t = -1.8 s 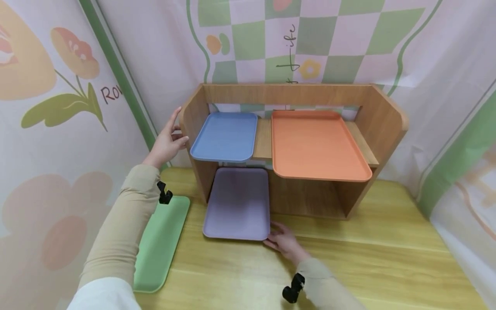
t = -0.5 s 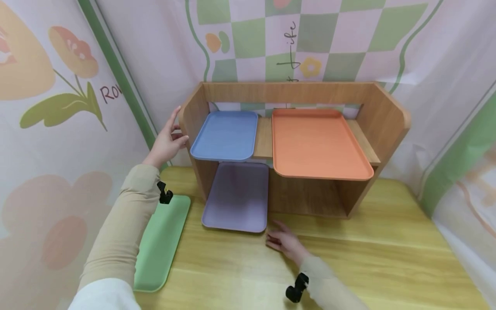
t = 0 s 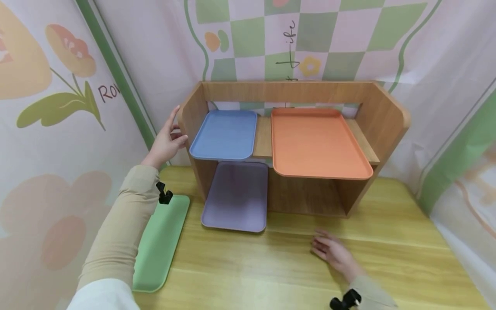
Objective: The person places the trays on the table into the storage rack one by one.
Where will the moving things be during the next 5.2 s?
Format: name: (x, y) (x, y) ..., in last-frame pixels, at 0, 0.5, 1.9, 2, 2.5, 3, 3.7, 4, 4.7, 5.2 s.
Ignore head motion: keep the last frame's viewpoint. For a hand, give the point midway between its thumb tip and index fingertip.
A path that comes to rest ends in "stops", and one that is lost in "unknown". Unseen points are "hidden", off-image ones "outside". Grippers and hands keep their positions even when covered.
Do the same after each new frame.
green tray: (157, 241) (157, 241) (157, 241) (157, 241) (157, 241) (153, 241) (159, 238) (165, 234) (173, 231) (172, 230)
left hand: (194, 121) (194, 121) (164, 165) (159, 180) (143, 225) (145, 240) (152, 241) (159, 238) (160, 237) (158, 234)

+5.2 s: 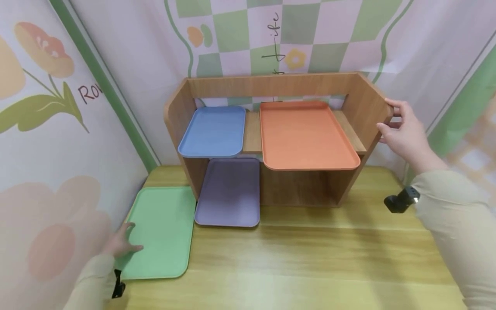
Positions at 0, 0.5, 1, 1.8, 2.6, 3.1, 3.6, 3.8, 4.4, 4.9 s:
green tray: (159, 230) (162, 235) (163, 234) (150, 235) (158, 238) (164, 243) (214, 233) (240, 230) (292, 226) (304, 223)
left hand: (150, 235) (146, 235) (144, 229) (126, 231) (128, 234) (137, 235) (190, 223) (215, 220) (266, 216) (282, 215)

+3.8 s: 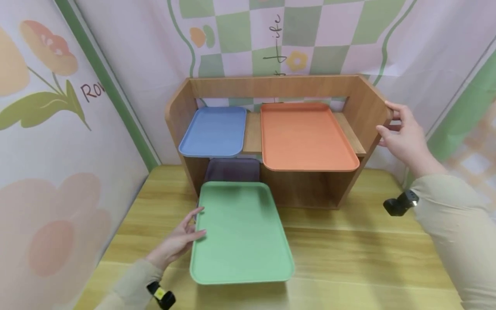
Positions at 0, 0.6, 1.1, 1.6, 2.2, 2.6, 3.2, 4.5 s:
green tray: (239, 230) (291, 227) (303, 224) (307, 220) (307, 212) (307, 212) (308, 213) (304, 196)
left hand: (214, 220) (266, 217) (281, 216) (284, 217) (285, 212) (284, 213) (286, 227) (280, 215)

